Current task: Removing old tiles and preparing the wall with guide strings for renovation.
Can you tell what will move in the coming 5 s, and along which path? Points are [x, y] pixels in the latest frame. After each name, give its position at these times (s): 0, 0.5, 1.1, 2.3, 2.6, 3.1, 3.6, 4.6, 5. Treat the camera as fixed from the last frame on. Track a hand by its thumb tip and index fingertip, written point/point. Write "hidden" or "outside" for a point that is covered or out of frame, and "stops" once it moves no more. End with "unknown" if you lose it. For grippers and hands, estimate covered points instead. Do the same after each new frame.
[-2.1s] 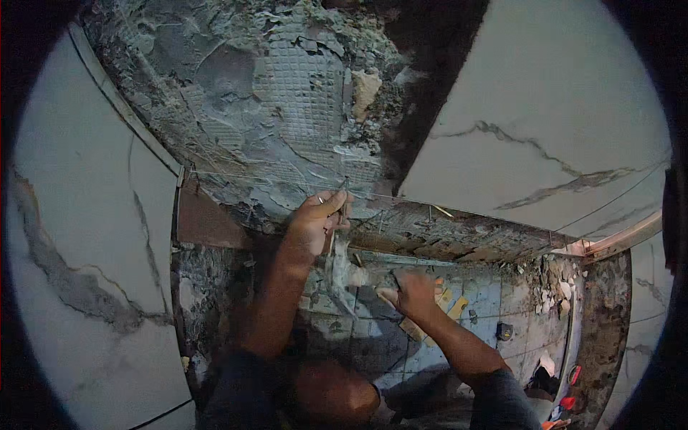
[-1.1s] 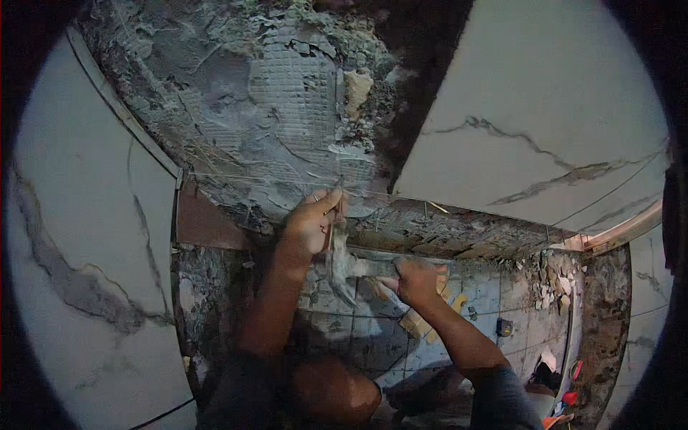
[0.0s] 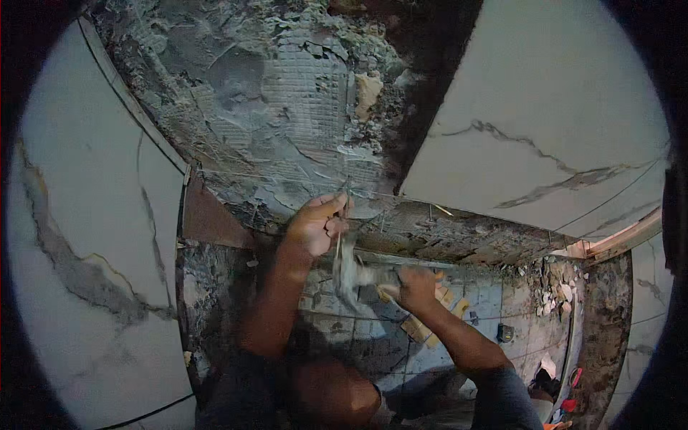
claw hammer with orange handle: [372, 276] [372, 319] [371, 307] [374, 263] [372, 257] [374, 256] [373, 257] [376, 262] [378, 264]
right hand: [389, 292]/[401, 281] [383, 299]/[398, 288] [382, 304]/[395, 286] [388, 274]/[404, 267] [378, 274]/[403, 266] [377, 270]/[399, 260] [375, 270]/[400, 261] [381, 282]/[392, 274] [384, 282]/[393, 275]

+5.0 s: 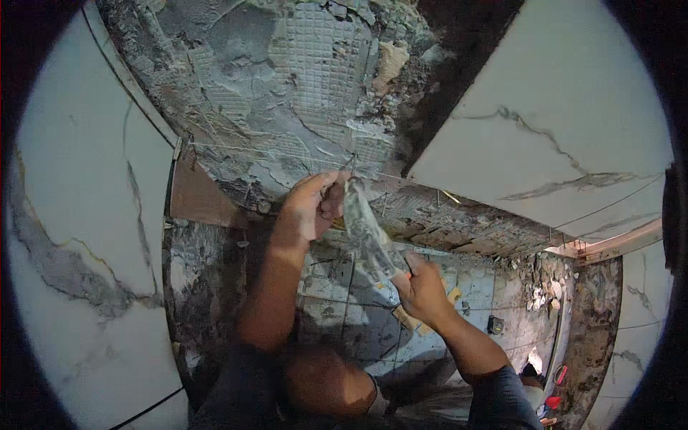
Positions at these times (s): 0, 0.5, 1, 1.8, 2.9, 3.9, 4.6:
claw hammer with orange handle: [381, 249] [363, 294] [377, 269] [373, 279] [358, 269] [277, 231] [271, 232]
steel nails: [326, 197] [322, 194] [332, 196] [246, 197] [234, 164] [229, 164] [225, 166]
left hand: [328, 174]/[348, 179] [322, 170]/[346, 176] [340, 173]/[356, 177] [249, 197]/[252, 196] [230, 149]/[236, 153] [227, 150]/[235, 154] [225, 147]/[232, 151]
right hand: [387, 269]/[395, 262] [380, 288]/[399, 272] [384, 279]/[399, 254] [374, 295]/[384, 287] [353, 283]/[368, 280] [296, 251]/[313, 244] [286, 248]/[302, 231]

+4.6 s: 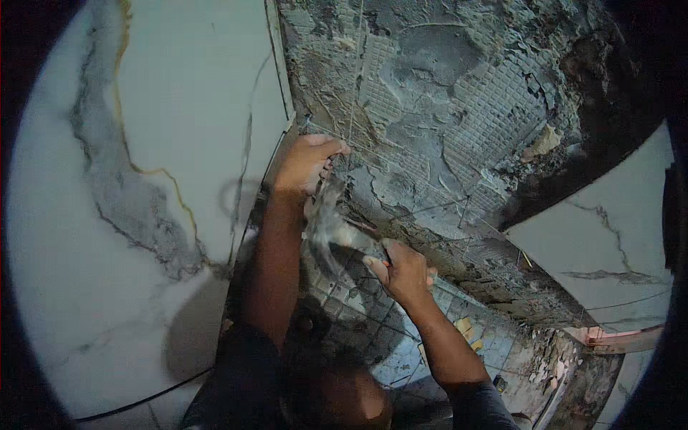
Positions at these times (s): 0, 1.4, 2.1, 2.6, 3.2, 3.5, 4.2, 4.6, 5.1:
claw hammer with orange handle: [355, 239] [355, 221] [357, 237] [345, 237] [359, 228] [345, 238] [362, 224] [356, 226] [327, 283]
steel nails: [331, 159] [333, 155] [331, 158] [334, 159] [344, 156] [339, 156] [348, 154] stops
left hand: [338, 141]/[343, 147] [341, 143]/[344, 147] [340, 153]/[338, 149] [346, 152]/[340, 144] [333, 141]/[348, 142] [336, 138]/[348, 140] [348, 139]/[359, 140] stops
right hand: [366, 258]/[385, 247] [361, 250]/[382, 240] [366, 260]/[386, 247] [360, 253]/[380, 243] [365, 251]/[389, 245] [357, 256]/[380, 248] [367, 245]/[388, 239] [364, 248]/[385, 246] [343, 285]/[359, 269]

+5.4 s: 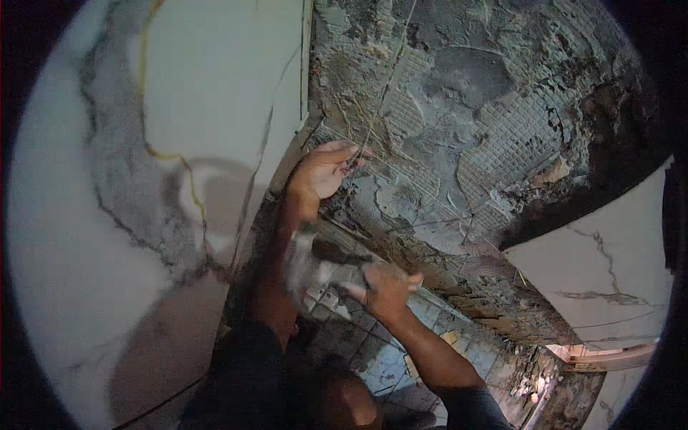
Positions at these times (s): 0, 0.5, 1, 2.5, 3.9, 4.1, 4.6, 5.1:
claw hammer with orange handle: [337, 274] [354, 229] [347, 242] [323, 277] [318, 276] [343, 236] [342, 235] [328, 253]
right hand: [351, 274]/[371, 270] [356, 250]/[373, 252] [348, 267]/[368, 261] [333, 282]/[352, 265] [326, 285]/[344, 266] [341, 260]/[364, 257] [333, 268]/[357, 256] [334, 271]/[355, 261]

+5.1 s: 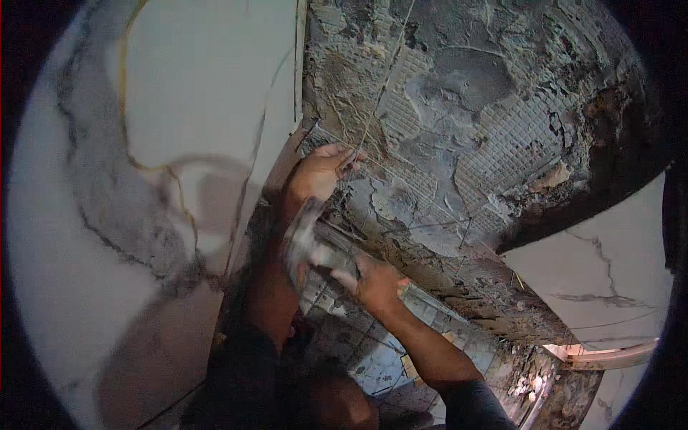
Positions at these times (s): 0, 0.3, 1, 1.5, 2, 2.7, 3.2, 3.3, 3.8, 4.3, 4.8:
claw hammer with orange handle: [328, 256] [326, 252] [334, 248] [353, 227] [318, 271] [316, 256] [327, 249] [330, 244] [338, 249] [415, 301] [413, 307]
steel nails: [348, 160] [349, 160] [357, 160] [356, 157] [347, 160] [343, 162] [347, 161] [346, 159] [346, 165] [436, 227] [443, 239]
left hand: [347, 149]/[355, 151] [351, 151]/[358, 151] [356, 147]/[368, 150] [356, 153]/[367, 153] [343, 148]/[355, 149] [340, 149]/[351, 147] [342, 153]/[353, 145] [342, 150]/[354, 144] [342, 152]/[353, 150] [426, 231]/[427, 231] [445, 223]/[449, 227]
right hand: [333, 274]/[355, 264] [334, 263]/[356, 257] [342, 271]/[363, 262] [360, 254]/[367, 257] [333, 283]/[357, 271] [334, 263]/[355, 260] [338, 267]/[363, 260] [344, 260]/[369, 252] [350, 268]/[372, 264] [411, 314]/[420, 310] [415, 317]/[435, 312]

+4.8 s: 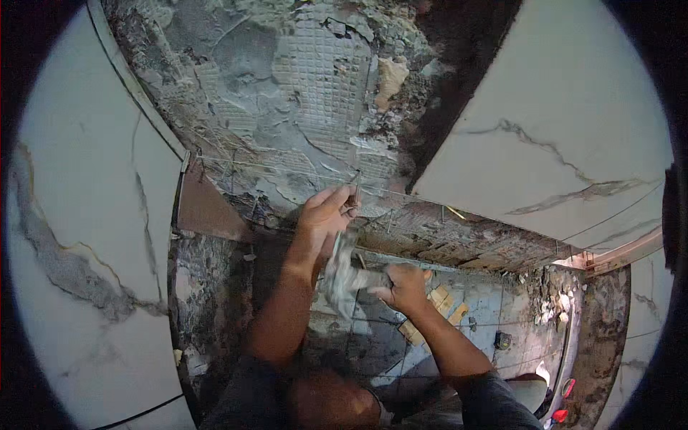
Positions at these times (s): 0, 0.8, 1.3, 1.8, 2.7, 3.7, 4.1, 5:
claw hammer with orange handle: [363, 279] [400, 291] [390, 317] [388, 329] stops
steel nails: [349, 204] [355, 200] [263, 232] [265, 231] [253, 206] [265, 225] [260, 228] hidden
left hand: [342, 188]/[353, 189] [353, 180]/[353, 181] [267, 220]/[268, 232] [270, 225]/[267, 224] [251, 203]/[257, 205] [267, 218]/[265, 218] [262, 218]/[261, 214] [249, 226]/[255, 227]
right hand: [367, 289]/[392, 276] [396, 302]/[412, 305] [396, 320]/[409, 322] [391, 338]/[405, 338] [386, 340]/[401, 336] [389, 340]/[402, 340] [388, 340]/[401, 340] [387, 334]/[396, 323]

